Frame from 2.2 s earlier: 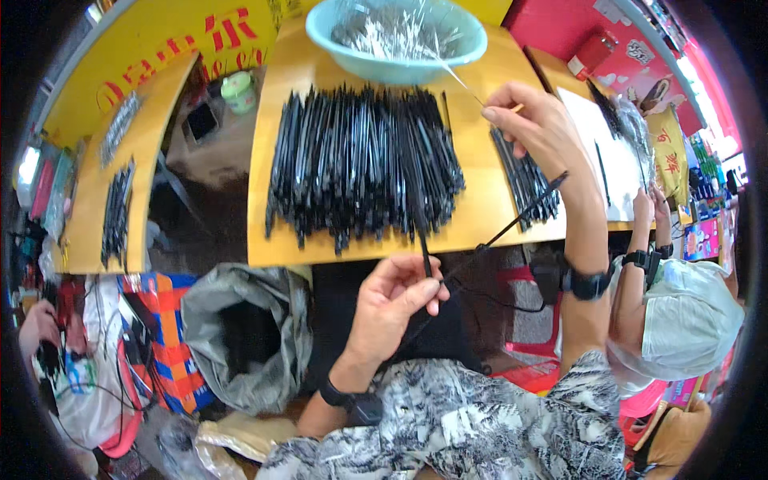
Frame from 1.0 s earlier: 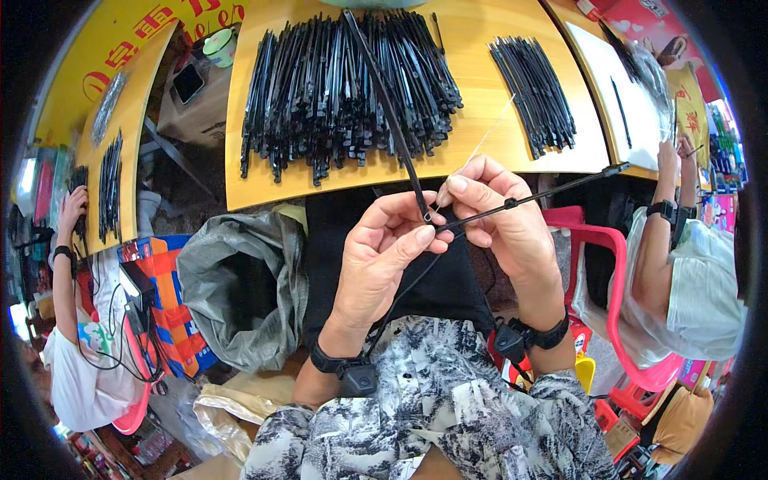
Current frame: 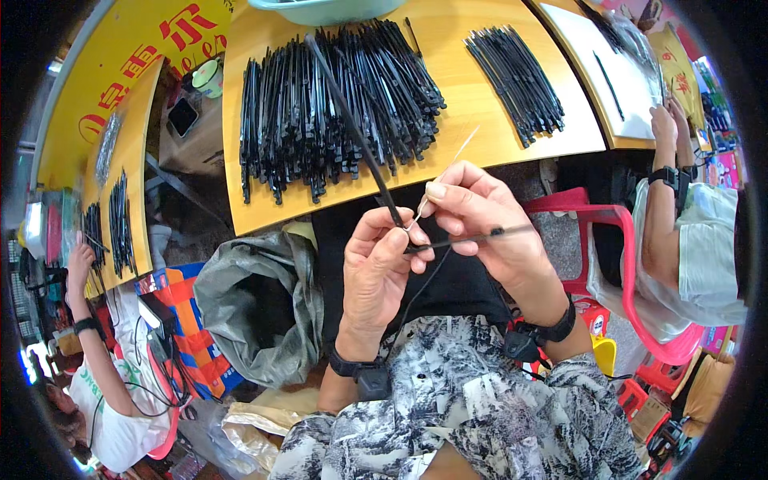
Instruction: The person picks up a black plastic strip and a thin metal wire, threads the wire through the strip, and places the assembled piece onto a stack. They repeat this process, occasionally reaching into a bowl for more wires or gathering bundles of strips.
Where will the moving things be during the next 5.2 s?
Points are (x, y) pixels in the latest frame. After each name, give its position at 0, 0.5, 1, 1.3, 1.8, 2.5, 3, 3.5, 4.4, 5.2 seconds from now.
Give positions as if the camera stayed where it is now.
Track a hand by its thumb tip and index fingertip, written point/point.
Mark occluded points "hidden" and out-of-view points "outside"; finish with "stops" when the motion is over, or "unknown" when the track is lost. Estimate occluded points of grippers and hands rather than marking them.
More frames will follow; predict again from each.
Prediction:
black hinged strip: (408, 244) (412, 230) (442, 198) (449, 176) (470, 155) hidden hidden hidden hidden hidden
thin metal wire: (444, 174) (471, 174) (483, 158) (488, 140) hidden hidden hidden hidden hidden hidden
small bundle of assembled black strips: (517, 84) (517, 84) (517, 84) (517, 84) (517, 84) (507, 76) (515, 95) (554, 151) (556, 75) (559, 65)
left hand: (393, 231)/(402, 211) (404, 226)/(404, 217) (444, 208)/(444, 203) (444, 194)/(450, 189) (465, 179)/(470, 179) (506, 106)/(471, 74) (526, 121)/(488, 71) (542, 177)/(546, 127) (558, 129)/(534, 53) (561, 103)/(540, 75)
right hand: (440, 185)/(438, 193) (487, 165)/(476, 158) (486, 161)/(475, 156) (478, 169)/(470, 158) (485, 162)/(482, 156) (534, 99)/(542, 90) (524, 146)/(525, 144) (553, 155)/(532, 142) (519, 76)/(533, 70) (622, 68)/(600, 50)

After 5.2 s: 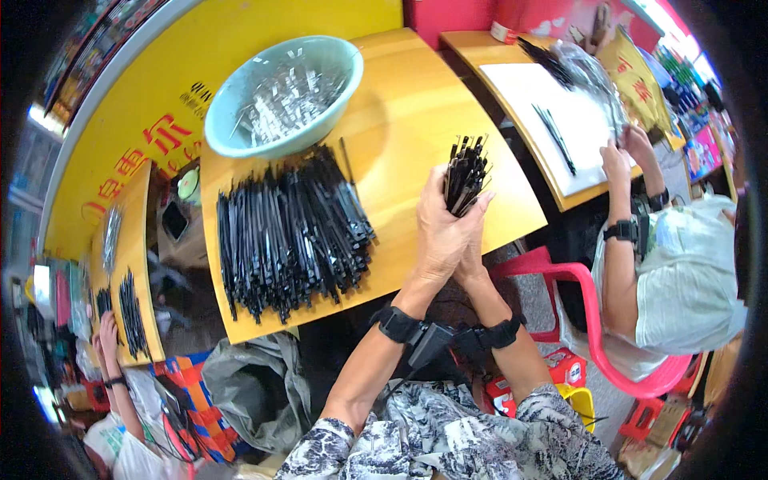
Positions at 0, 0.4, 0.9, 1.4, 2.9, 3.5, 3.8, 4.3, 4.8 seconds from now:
small bundle of assembled black strips: (464, 178) (305, 323) (253, 410) hidden hidden hidden hidden hidden hidden
grey-green woven sack: (258, 394) (258, 394) (258, 394) (251, 400) (280, 412) (271, 391) (270, 387) (245, 387) (269, 386)
left hand: (485, 199)/(463, 175) (325, 297)/(290, 288) (236, 395)/(242, 398) (275, 376)/(281, 372) (344, 414)/(350, 414) (348, 445)/(352, 445) (317, 406)/(317, 406) (266, 374)/(270, 375) (290, 323)/(301, 312)
right hand: (519, 174)/(502, 152) (325, 301)/(310, 267) (283, 389)/(250, 351) (268, 364)/(273, 344) (341, 410)/(342, 396) (303, 354)/(311, 348) (298, 360)/(301, 341) (305, 378)/(300, 363) (299, 126)/(300, 124)

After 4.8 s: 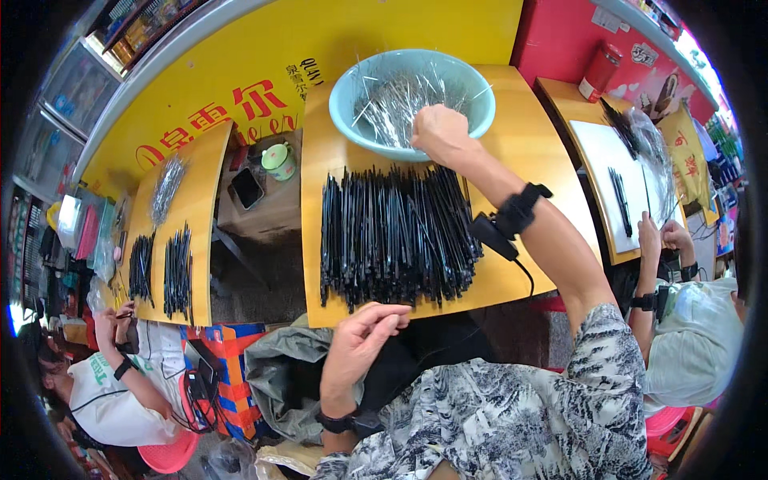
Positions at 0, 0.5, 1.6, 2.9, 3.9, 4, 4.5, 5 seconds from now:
tangled clump of metal wires: (398, 110) (399, 105) (405, 109) (421, 108) (426, 115) (426, 115) (426, 115) (429, 123)
left hand: (395, 319)/(405, 311) (427, 323)/(439, 317) (410, 123)/(401, 123) (413, 88)/(418, 100) (402, 124)/(395, 147) (400, 126)/(391, 143) (376, 92)/(355, 106) (408, 107)/(412, 113)
right hand: (424, 137)/(422, 134) (422, 126)/(426, 121) (446, 125)/(449, 114) (432, 97)/(441, 92) (477, 111)/(474, 100) (483, 113)/(480, 104) (488, 104)/(503, 90) (450, 71)/(450, 81)

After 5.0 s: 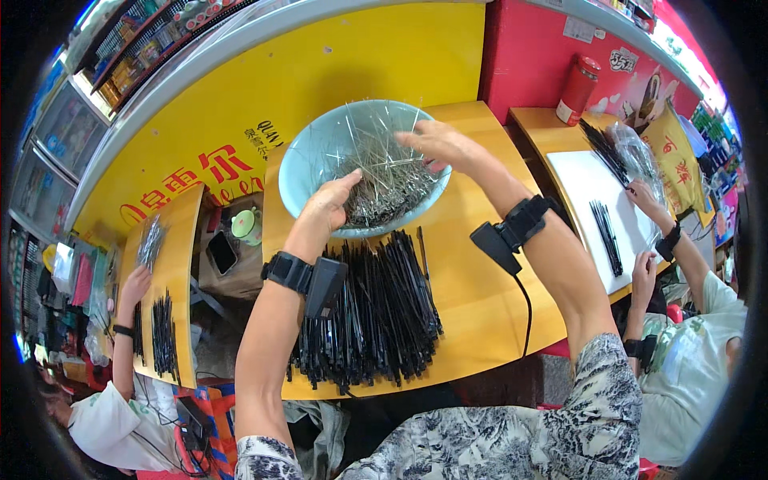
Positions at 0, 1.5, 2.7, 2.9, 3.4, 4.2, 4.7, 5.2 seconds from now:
thin metal wire: hidden hidden (350, 161) (339, 153) (262, 168) (354, 427) (458, 361) (469, 356)
left hand: (362, 169)/(369, 172) (337, 150)/(339, 151) (327, 167)/(329, 163) (317, 156)/(316, 151) (239, 170)/(242, 167) (358, 435)/(356, 416) (304, 329)/(297, 323) (291, 324)/(288, 327)
right hand: (398, 128)/(405, 134) (433, 157)/(431, 140) (432, 160)/(432, 146) (433, 161)/(432, 148) (432, 151)/(427, 147) (402, 422)/(390, 419) (460, 394)/(463, 387) (470, 389)/(473, 383)

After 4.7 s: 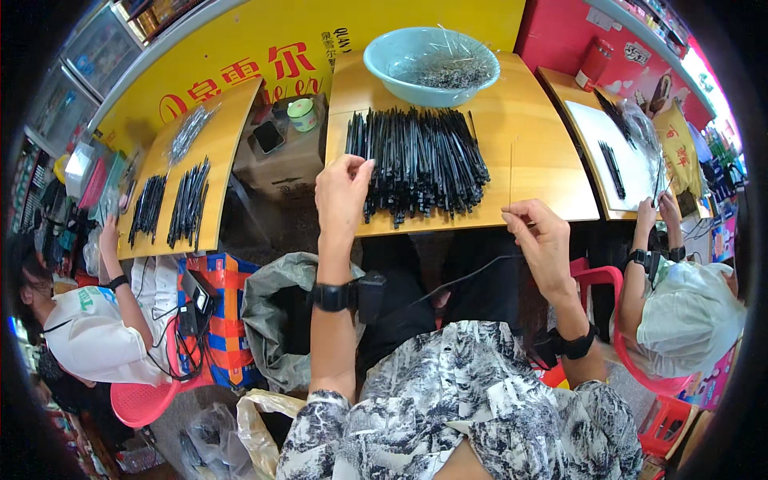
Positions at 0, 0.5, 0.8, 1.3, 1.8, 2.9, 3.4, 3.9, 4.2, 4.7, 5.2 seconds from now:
thin metal wire: (511, 182) (513, 201) (525, 190) (534, 187) (530, 159) (519, 183) (500, 202) (496, 207) (503, 194) (519, 200) (522, 194)
black hinged strip: hidden (357, 141) (391, 152) (487, 194) (503, 193) (496, 216) (495, 218) (497, 217) (496, 218) (490, 208) (512, 198)
left hand: (370, 162)/(359, 164) (354, 162)/(349, 168) (340, 196)/(345, 197) (463, 224)/(470, 218) (466, 223)/(485, 222) (481, 235)/(476, 214) (479, 238)/(475, 215) (481, 236)/(478, 212) (479, 237)/(477, 216) (467, 227)/(463, 223) (493, 229)/(494, 228)
right hand: (512, 219)/(514, 214) (514, 235)/(516, 230) (514, 229)/(512, 226) (533, 196)/(527, 196) (523, 182)/(517, 188) (507, 202)/(501, 204) (504, 203)/(498, 207) (501, 204)/(494, 209) (498, 205)/(491, 210) (541, 196)/(524, 190) (528, 187)/(517, 192)

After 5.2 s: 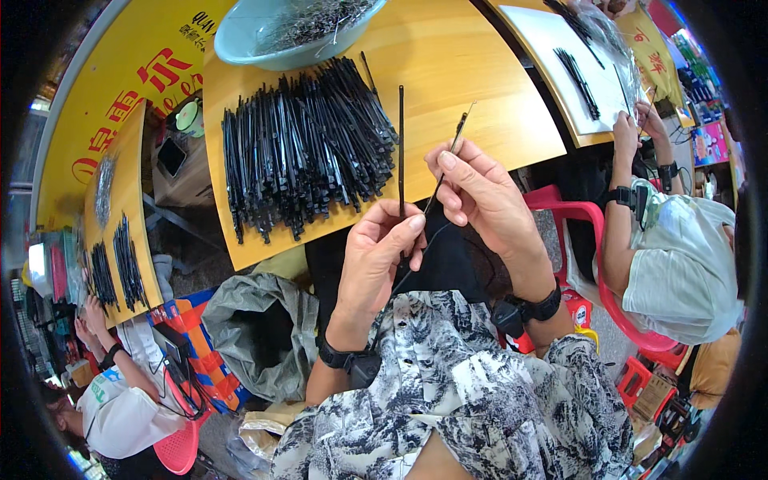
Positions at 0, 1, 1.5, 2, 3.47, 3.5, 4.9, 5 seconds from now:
black hinged strip: (416, 198) (444, 131) (462, 89) (476, 108) stops
black hinged strip: hidden hidden hidden (382, 119) (296, 196) (298, 195) (298, 201) (297, 201)
thin metal wire: hidden hidden hidden hidden (349, 42) (349, 42) (323, 81) (330, 85)
left hand: (414, 219)/(417, 214) (438, 196)/(450, 189) (393, 220)/(406, 209) (418, 217)/(431, 207) (351, 240)/(362, 237) stops
right hand: (452, 153)/(438, 161) (443, 144)/(438, 132) (449, 104)/(459, 92) (390, 136)/(398, 121) (340, 57)/(340, 65) (340, 58)/(341, 66) (320, 86)/(319, 95) (330, 83)/(329, 94)

